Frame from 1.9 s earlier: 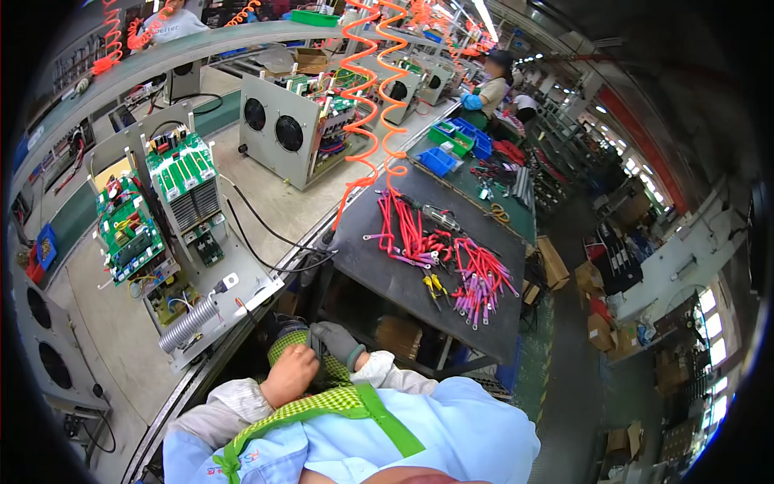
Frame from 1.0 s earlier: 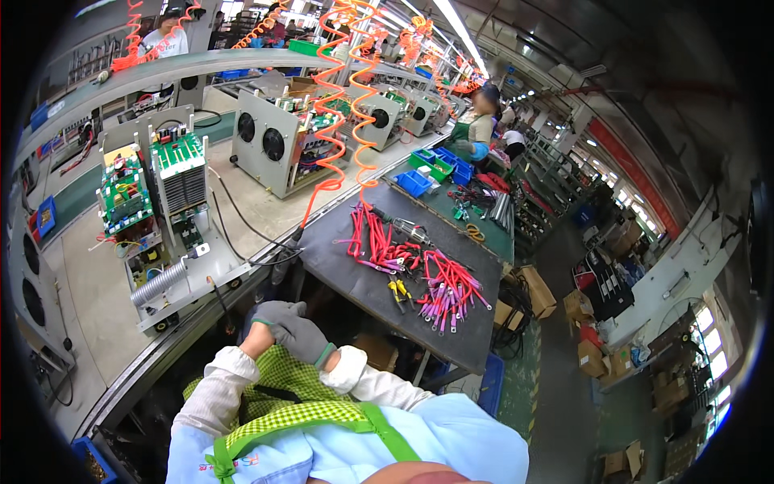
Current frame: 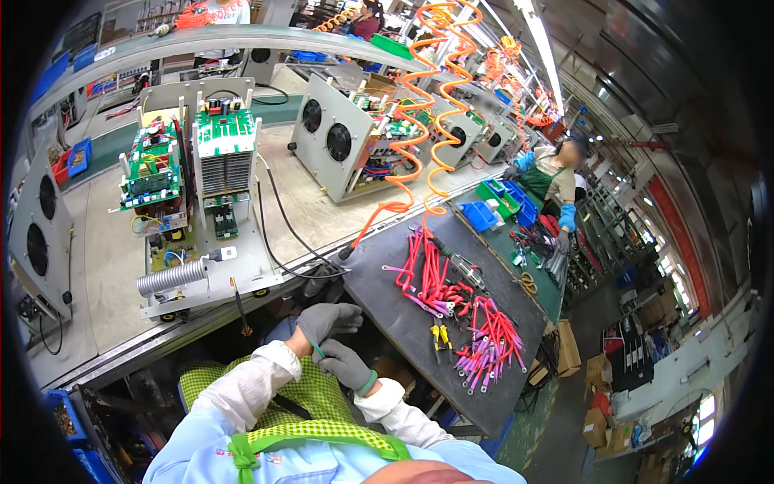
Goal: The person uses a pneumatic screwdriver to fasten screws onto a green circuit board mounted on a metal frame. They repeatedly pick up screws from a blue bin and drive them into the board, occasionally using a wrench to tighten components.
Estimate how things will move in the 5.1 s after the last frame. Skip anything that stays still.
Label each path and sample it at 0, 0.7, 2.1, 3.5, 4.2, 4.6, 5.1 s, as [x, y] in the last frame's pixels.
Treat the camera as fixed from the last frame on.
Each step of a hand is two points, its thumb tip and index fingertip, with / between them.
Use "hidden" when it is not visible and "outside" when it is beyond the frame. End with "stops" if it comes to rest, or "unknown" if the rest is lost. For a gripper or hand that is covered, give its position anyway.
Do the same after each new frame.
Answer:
left hand: [349, 309]/[358, 314] [333, 298]/[339, 295] [338, 348]/[345, 337] [327, 347]/[333, 330] [318, 322]/[307, 310] [317, 309]/[302, 305] [338, 328]/[340, 320]
right hand: [324, 365]/[318, 360] [320, 365]/[313, 359] [312, 354]/[311, 345] [306, 344]/[306, 336] [304, 339]/[312, 331] [304, 344]/[309, 334] [302, 349]/[293, 347]

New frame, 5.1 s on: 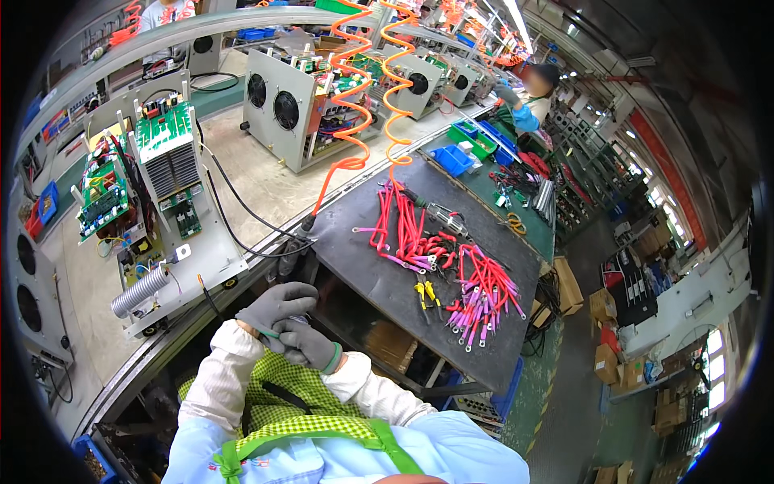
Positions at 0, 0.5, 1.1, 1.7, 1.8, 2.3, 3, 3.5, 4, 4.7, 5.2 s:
left hand: [312, 304]/[315, 295] [215, 286]/[226, 280] [154, 435]/[155, 433] unknown
right hand: [282, 334]/[273, 333] [251, 328]/[254, 318] [181, 312]/[181, 287] [159, 364]/[150, 357] [142, 382]/[131, 376] unknown

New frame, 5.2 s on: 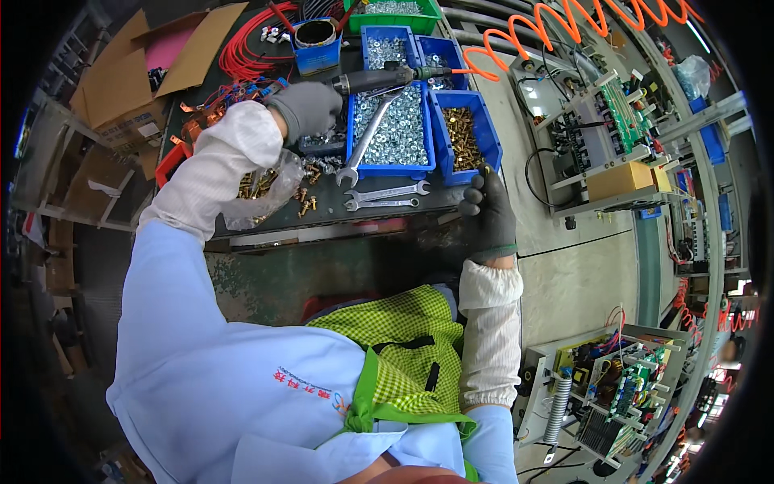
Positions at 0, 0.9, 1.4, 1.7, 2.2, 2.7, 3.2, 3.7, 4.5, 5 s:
bent copper strip: hidden hidden hidden hidden hidden hidden hidden hidden [562, 312] [635, 359]
bent copper strip: hidden hidden hidden hidden hidden hidden hidden hidden [539, 293] [602, 363]
brass screws: [486, 171] [461, 249] [463, 276] [461, 286] hidden hidden hidden hidden hidden hidden
left hand: [331, 120]/[331, 112] [341, 92]/[337, 100] [194, 90]/[207, 87] [160, 135]/[166, 127] [245, 107]/[232, 106] [236, 112]/[236, 98] [226, 93]/[221, 89] [228, 90]/[219, 89] [551, 317]/[548, 304] [618, 382]/[625, 372]
right hand: [494, 176]/[481, 167] [471, 255]/[463, 241] [474, 282]/[461, 269] [472, 289]/[463, 280] [477, 299]/[467, 289] [475, 317]/[463, 301] [483, 342]/[475, 328] [491, 363]/[485, 348] outside/[434, 481] outside

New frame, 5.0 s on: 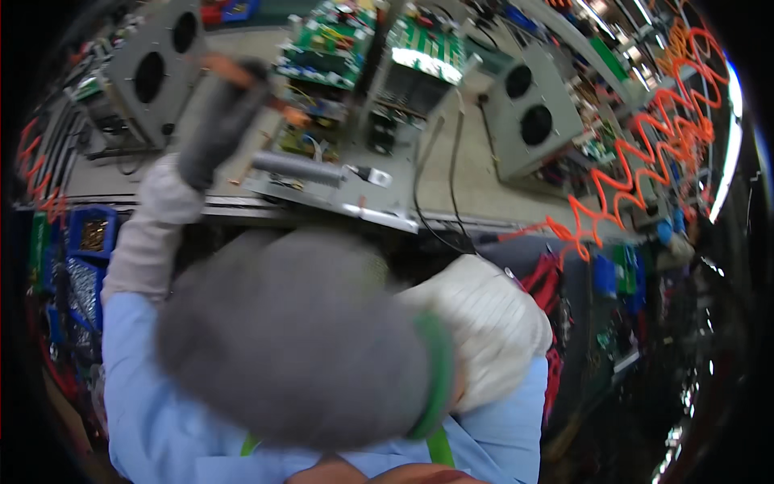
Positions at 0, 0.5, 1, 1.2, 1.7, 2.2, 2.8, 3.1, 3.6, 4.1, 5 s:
bent copper strip: [232, 73] [382, 81] [384, 81] [384, 81] [386, 81] [392, 73] [392, 72] [390, 74] [392, 72] hidden hidden
bent copper strip: [276, 104] [261, 133] [248, 163] stops
left hand: [262, 89]/[267, 76] [390, 92]/[385, 87] [372, 96]/[364, 97] [374, 98]/[370, 95] [380, 99]/[373, 97] [376, 99]/[372, 100] [389, 82]/[380, 78] [388, 86]/[377, 82] [387, 88]/[379, 80] [390, 84]/[383, 79] [392, 83]/[388, 79]
right hand: [223, 339]/[205, 322] [454, 130]/[448, 128] [444, 122]/[440, 114] [436, 88]/[438, 78] [428, 55]/[430, 51] [410, 93]/[404, 73] [408, 95]/[403, 71] [407, 97]/[402, 72] [408, 94]/[405, 69] [419, 50]/[420, 49] [404, 57]/[406, 52]

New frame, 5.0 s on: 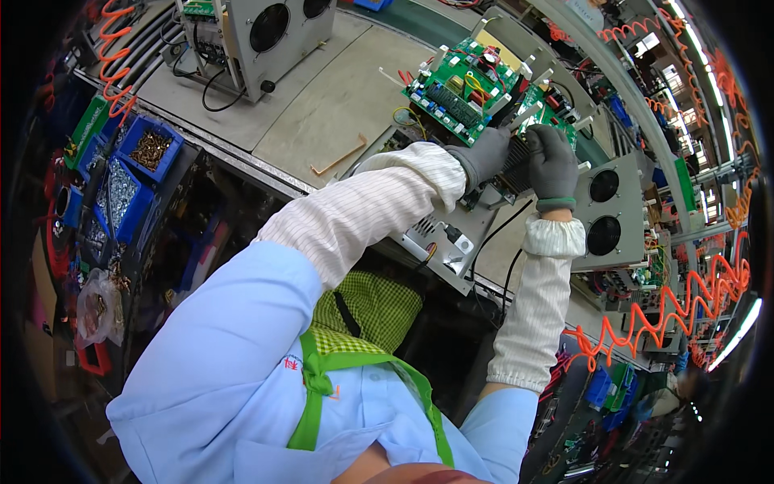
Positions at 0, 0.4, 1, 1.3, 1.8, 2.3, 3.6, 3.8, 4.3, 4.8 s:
bent copper strip: [340, 159] [340, 159] [340, 159] [373, 142] [468, 101] [534, 221] hidden hidden hidden hidden
left hand: [505, 145]/[503, 139] [501, 140]/[498, 135] [353, 111]/[350, 104] [340, 158]/[332, 153] [425, 133]/[418, 131] [527, 192]/[524, 184] [545, 157]/[549, 175] stops
right hand: [532, 133]/[535, 128] [528, 151]/[533, 132] [528, 150]/[530, 134] [523, 150]/[527, 131] [525, 168]/[543, 140] [566, 220]/[566, 219] [559, 199]/[561, 194] [580, 203]/[577, 193] [572, 182]/[571, 169] [564, 168]/[569, 165]

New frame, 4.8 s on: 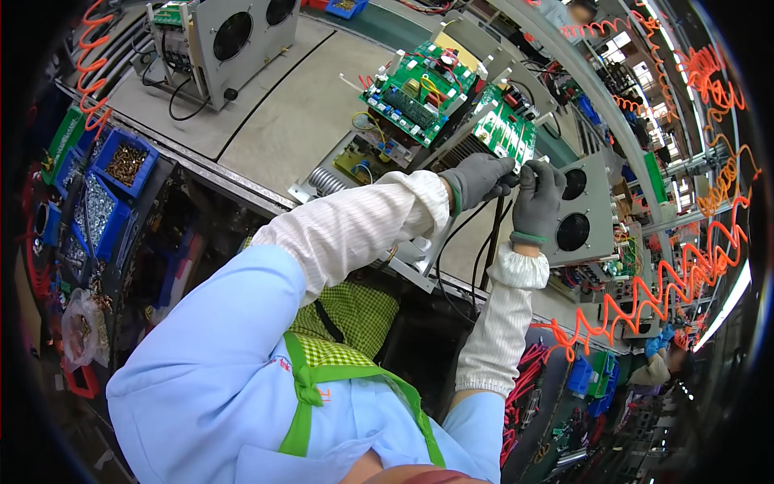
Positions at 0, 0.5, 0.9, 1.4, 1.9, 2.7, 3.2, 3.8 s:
left hand: [512, 158]/[515, 177] [512, 158]/[514, 175] [513, 158]/[514, 177] [509, 157]/[511, 175] [511, 158]/[511, 174] [488, 144]/[496, 176] [491, 184]/[507, 191] [481, 187]/[491, 188]
right hand: [526, 167]/[532, 164] [521, 167]/[528, 163] [522, 167]/[527, 162] [518, 165]/[523, 160] [515, 172]/[521, 160] [523, 200]/[543, 178] [485, 203]/[488, 187] [504, 205]/[506, 198]

